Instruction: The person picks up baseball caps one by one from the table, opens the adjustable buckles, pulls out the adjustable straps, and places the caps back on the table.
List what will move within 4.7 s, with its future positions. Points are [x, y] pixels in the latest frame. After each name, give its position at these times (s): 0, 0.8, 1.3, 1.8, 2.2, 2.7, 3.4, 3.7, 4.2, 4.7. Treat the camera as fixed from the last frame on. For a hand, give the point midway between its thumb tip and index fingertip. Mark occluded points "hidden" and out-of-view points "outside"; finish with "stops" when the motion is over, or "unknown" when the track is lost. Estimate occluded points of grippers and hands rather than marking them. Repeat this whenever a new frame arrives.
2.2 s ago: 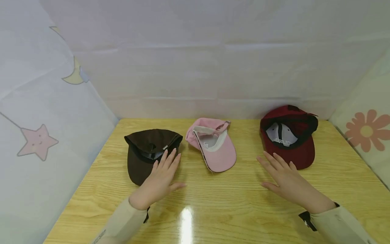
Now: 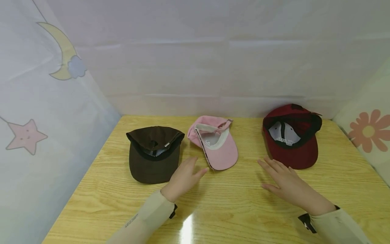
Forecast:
pink baseball cap: [215, 142] [215, 142] [215, 142] [214, 141] [214, 142] [214, 142] [215, 146] [216, 147] [217, 148] [219, 150]
left hand: [206, 162] [210, 158] [213, 158] [216, 159] [215, 158] [213, 162] [210, 165] [210, 167] [211, 168] [212, 170]

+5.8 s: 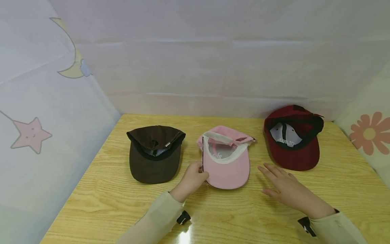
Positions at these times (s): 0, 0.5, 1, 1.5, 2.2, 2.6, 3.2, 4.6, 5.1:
pink baseball cap: [225, 156] [226, 158] [228, 161] [230, 163] [231, 166] [229, 167] [230, 170] [228, 172] [227, 173]
left hand: [214, 174] [214, 174] [214, 177] [214, 180] [212, 182] [211, 183] [210, 184] [205, 181] [204, 179]
right hand: [265, 181] [266, 179] [268, 177] [270, 172] [271, 169] [270, 168] [270, 166] [269, 172] [268, 176]

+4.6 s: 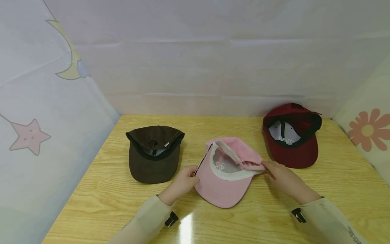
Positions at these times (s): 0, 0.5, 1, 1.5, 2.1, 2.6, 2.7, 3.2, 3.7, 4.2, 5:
pink baseball cap: [227, 171] [226, 171] [226, 171] [226, 171] [224, 169] [222, 168] [222, 168] [219, 168] stops
left hand: [205, 179] [203, 178] [203, 178] [202, 171] [197, 163] [200, 159] [201, 160] [214, 161] [230, 156] [240, 153] [236, 153]
right hand: [268, 170] [267, 174] [269, 174] [270, 170] [269, 165] [263, 161] [262, 160] [256, 156] [253, 155] [249, 158] [247, 162]

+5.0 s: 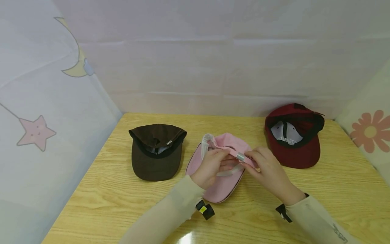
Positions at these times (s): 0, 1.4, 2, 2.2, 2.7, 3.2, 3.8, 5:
left hand: [238, 151] [238, 151] [243, 155] [242, 156] [242, 158] [240, 165] [239, 160] [238, 165]

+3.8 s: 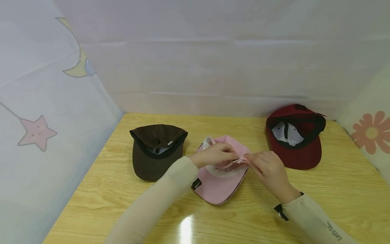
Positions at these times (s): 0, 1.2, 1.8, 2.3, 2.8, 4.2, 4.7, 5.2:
left hand: [241, 160] [239, 166] [237, 172] [248, 171] [246, 169] [240, 166] [237, 165] [236, 165]

